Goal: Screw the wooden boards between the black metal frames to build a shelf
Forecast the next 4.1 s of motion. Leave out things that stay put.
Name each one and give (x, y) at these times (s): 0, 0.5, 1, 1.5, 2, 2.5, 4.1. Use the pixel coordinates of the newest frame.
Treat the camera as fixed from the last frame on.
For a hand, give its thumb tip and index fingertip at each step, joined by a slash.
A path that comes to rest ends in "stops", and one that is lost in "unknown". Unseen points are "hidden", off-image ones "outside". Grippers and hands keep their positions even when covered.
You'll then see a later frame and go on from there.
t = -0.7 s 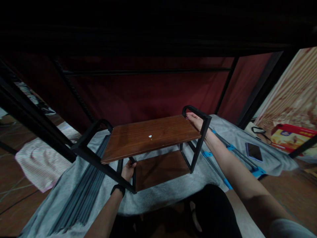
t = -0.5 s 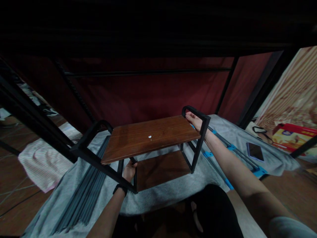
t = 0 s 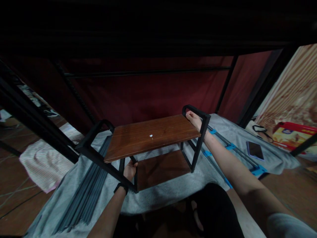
left hand: (137, 163)/(137, 162) (137, 163)/(137, 162) (111, 161)/(117, 158) unknown
right hand: (184, 113)/(188, 117) (199, 117)/(196, 121) (207, 134)/(205, 133) (204, 134)/(203, 134) (204, 131)/(202, 134) (204, 129)/(204, 136) (213, 126)/(208, 135)

